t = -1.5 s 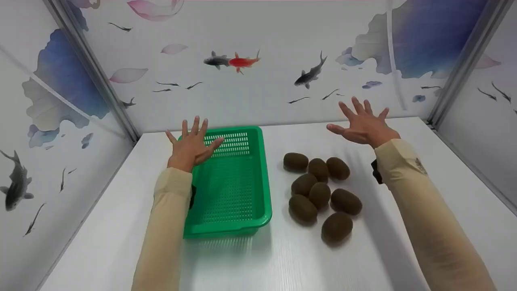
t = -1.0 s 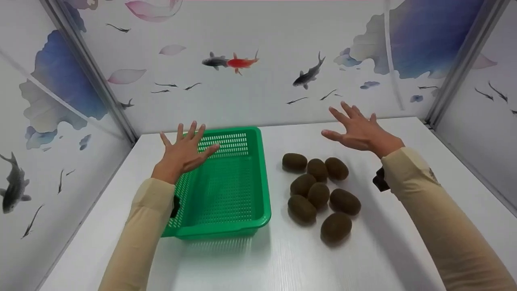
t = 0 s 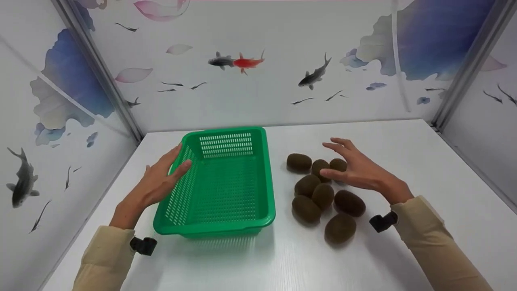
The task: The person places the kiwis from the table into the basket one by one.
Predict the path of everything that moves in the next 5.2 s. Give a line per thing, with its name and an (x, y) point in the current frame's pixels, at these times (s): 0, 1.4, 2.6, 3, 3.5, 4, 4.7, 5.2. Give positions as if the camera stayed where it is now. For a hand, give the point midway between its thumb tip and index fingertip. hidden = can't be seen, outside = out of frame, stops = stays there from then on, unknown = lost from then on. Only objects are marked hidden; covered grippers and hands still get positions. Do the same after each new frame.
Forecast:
brown kiwi: (323, 196) (322, 194) (297, 160) (271, 148) (253, 141) (235, 144) (230, 158) (229, 162)
left hand: (189, 154) (173, 184) stops
right hand: (325, 158) (325, 194) (300, 154) (277, 143) (259, 136) (242, 135) (233, 151) (233, 155)

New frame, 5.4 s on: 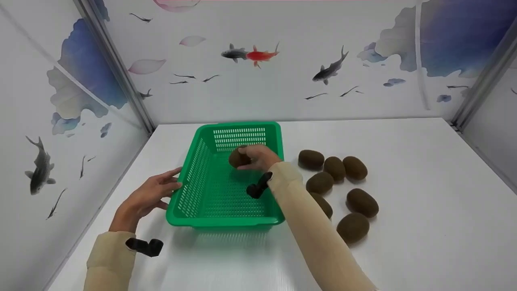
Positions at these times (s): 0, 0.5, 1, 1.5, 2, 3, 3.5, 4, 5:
brown kiwi: (240, 158) (215, 157) stops
right hand: (244, 152) (247, 151) (247, 143) (256, 143) (274, 152) (323, 168) (344, 182) (360, 190) (362, 197)

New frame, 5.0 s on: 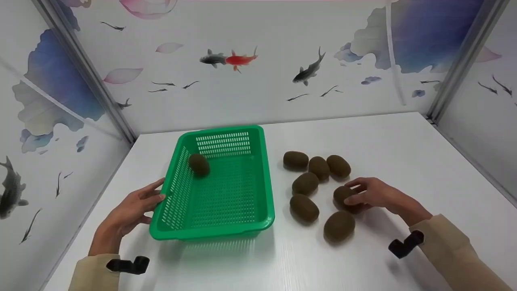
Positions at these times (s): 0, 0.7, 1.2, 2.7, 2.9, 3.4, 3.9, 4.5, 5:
brown kiwi: (348, 199) (345, 187) (336, 176) (280, 153) (272, 151) (254, 145) (242, 146) (227, 151) (230, 158)
right hand: (347, 195) (345, 183) (338, 175) (285, 150) (277, 148) (261, 142) (247, 141) (232, 144) (233, 153)

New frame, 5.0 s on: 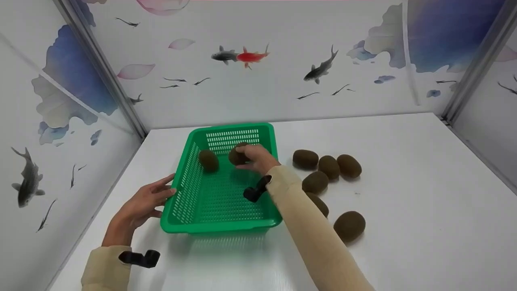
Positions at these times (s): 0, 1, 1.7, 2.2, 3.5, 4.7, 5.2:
brown kiwi: (240, 154) (230, 157) stops
right hand: (242, 150) (241, 143) (259, 142) (273, 153) (310, 192) (313, 205) (313, 200)

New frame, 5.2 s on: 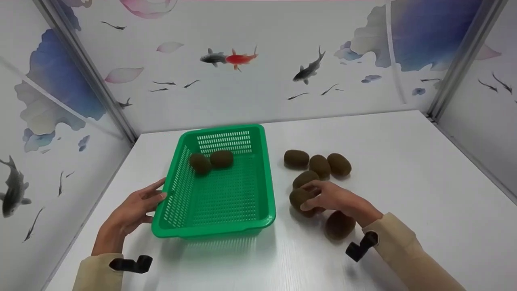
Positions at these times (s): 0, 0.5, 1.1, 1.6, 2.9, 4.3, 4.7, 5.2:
brown kiwi: (303, 201) (298, 190) (288, 179) (270, 167) (243, 146) (241, 154) stops
right hand: (305, 199) (301, 186) (291, 176) (272, 164) (247, 141) (246, 149) (241, 144) (242, 138)

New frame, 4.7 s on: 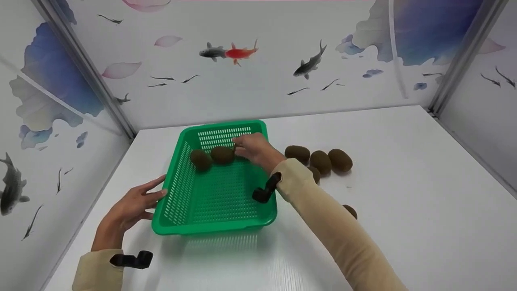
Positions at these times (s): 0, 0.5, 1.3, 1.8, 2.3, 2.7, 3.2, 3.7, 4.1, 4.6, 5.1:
brown kiwi: (349, 213) (349, 213) (349, 213) (349, 213) (349, 213) (349, 213) (349, 213) (342, 222) (342, 222) (335, 219) (322, 209)
right hand: (241, 140) (242, 134) (269, 151) (288, 171) (310, 191) (325, 205) (334, 219) (332, 225) (333, 227) (326, 216) (316, 201)

